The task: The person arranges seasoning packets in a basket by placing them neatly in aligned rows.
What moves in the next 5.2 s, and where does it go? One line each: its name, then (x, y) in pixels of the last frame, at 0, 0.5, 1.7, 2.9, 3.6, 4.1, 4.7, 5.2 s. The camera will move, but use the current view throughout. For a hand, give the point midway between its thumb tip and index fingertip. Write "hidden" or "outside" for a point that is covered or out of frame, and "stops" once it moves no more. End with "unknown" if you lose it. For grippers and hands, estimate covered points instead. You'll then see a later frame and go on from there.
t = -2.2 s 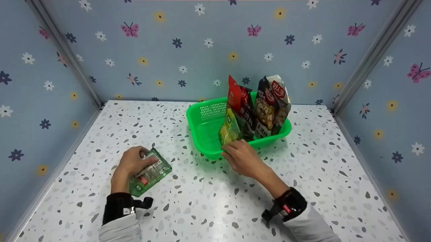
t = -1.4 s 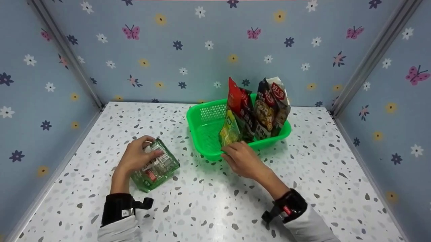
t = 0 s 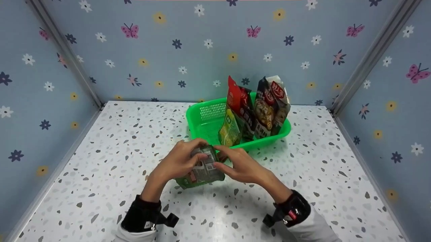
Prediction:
green and orange soup seasoning packet: (199, 168) (204, 169) (209, 152) (218, 125) (219, 126) (219, 124) (213, 119) (217, 126)
left hand: (205, 149) (209, 152) (204, 137) (206, 131) (205, 131) (202, 130) (195, 127) (198, 130)
right hand: (207, 154) (209, 158) (215, 146) (223, 136) (219, 137) (219, 137) (222, 133) (217, 137)

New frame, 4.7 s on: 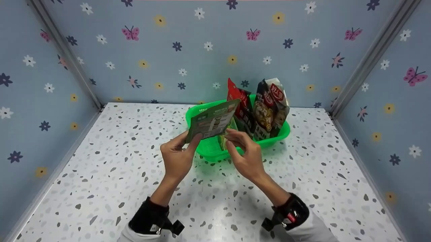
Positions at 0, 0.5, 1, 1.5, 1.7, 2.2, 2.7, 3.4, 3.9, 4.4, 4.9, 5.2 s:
green and orange soup seasoning packet: (213, 121) (217, 128) (225, 133) (225, 135) (225, 135) (224, 135) (225, 133) (234, 128) (239, 126) stops
left hand: (195, 129) (197, 131) (205, 136) (209, 141) (210, 142) (211, 142) (211, 143) (209, 140) (205, 140) (208, 151) stops
right hand: (222, 135) (216, 138) (218, 140) (220, 140) (221, 139) (221, 138) (224, 136) (233, 131) (238, 128) stops

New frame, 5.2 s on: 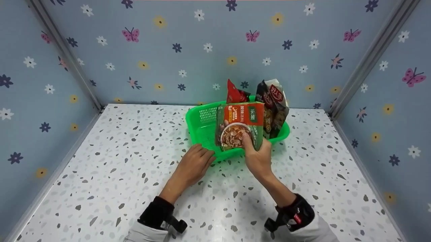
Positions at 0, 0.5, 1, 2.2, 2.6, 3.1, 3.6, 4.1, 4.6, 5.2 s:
green and orange soup seasoning packet: (240, 126) (238, 127) (235, 128) (225, 128) (221, 133) (218, 135) (218, 134) (220, 134) (222, 134) (225, 134)
right hand: (238, 128) (236, 129) (234, 130) (221, 129) (219, 134) (219, 140) (219, 138) (221, 134) (224, 131) (229, 124)

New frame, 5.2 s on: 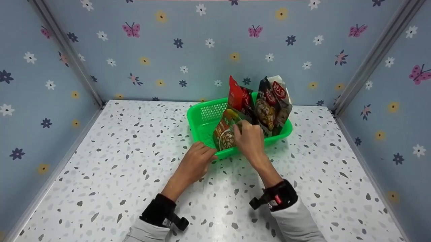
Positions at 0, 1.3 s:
right hand: (230, 121) (239, 119)

